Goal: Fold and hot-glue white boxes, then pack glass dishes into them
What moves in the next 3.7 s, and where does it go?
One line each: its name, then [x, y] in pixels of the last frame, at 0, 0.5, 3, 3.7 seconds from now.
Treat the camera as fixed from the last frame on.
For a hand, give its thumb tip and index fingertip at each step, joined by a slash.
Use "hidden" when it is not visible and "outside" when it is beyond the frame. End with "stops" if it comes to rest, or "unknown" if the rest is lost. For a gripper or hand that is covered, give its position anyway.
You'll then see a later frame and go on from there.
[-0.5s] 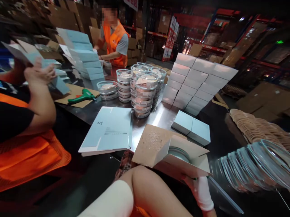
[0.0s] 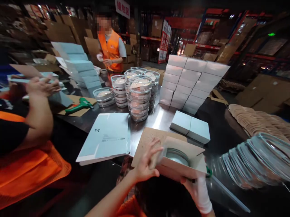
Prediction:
green hot glue gun: [208, 172] [208, 172] [192, 186] [191, 163]
white folding box: [180, 163] [180, 161] [170, 183] [167, 186]
round glass dish: [177, 157] [175, 165] hidden hidden
left hand: [156, 176]/[158, 146] [161, 178]/[167, 163] [160, 182]/[158, 175] [156, 175]/[153, 169]
right hand: [181, 172]/[186, 163] [184, 172]/[184, 164] [183, 199]/[187, 204] [193, 167]/[192, 166]

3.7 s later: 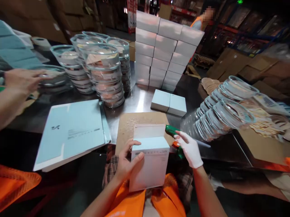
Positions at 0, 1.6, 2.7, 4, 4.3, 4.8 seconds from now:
green hot glue gun: [174, 133] [180, 137] stops
white folding box: [149, 160] [142, 95] [142, 97] stops
white folding box: hidden hidden hidden [138, 160] [139, 175] [149, 160]
left hand: [142, 152]/[139, 147] [140, 92]/[134, 89] [150, 106]/[154, 101] [121, 168]/[127, 155] [116, 180]/[126, 166] unknown
right hand: [175, 136]/[174, 135] [168, 110]/[168, 102] [168, 108]/[171, 103] [160, 139]/[157, 133] [159, 180]/[150, 178] [181, 182]/[179, 152]

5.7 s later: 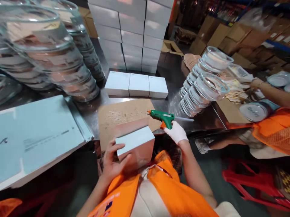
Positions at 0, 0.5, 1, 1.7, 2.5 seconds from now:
green hot glue gun: [163, 118] [182, 115] [172, 116] [162, 118] [158, 117]
white folding box: [135, 146] [142, 144] [144, 137] [138, 146] [141, 154]
left hand: [127, 154]/[121, 149] [135, 142]/[129, 136] [142, 143]/[138, 136] [129, 144]/[124, 138] [132, 147]/[128, 141]
right hand: [166, 129]/[170, 127] [171, 132]/[171, 135] unknown

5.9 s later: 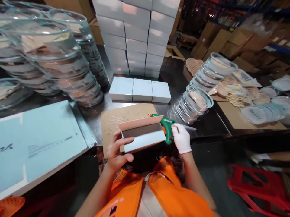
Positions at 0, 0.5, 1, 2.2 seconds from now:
green hot glue gun: [166, 124] [172, 117] [167, 146] [163, 121]
white folding box: [143, 134] [134, 148] [145, 149] [138, 150]
left hand: [133, 157]/[130, 140] [123, 144]/[117, 139] [143, 143]/[139, 138] [130, 146]/[125, 140]
right hand: [169, 125]/[169, 128] [172, 126]/[172, 129] [159, 154]/[162, 153] [163, 121]/[164, 127]

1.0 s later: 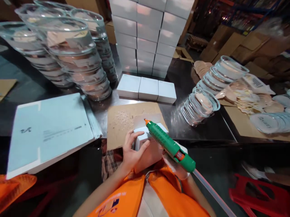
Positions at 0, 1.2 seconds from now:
green hot glue gun: [169, 145] [167, 121]
white folding box: [148, 146] [141, 146]
left hand: [146, 141]/[143, 135] [134, 142]/[129, 136]
right hand: [161, 152]/[163, 152] [167, 121]/[168, 127]

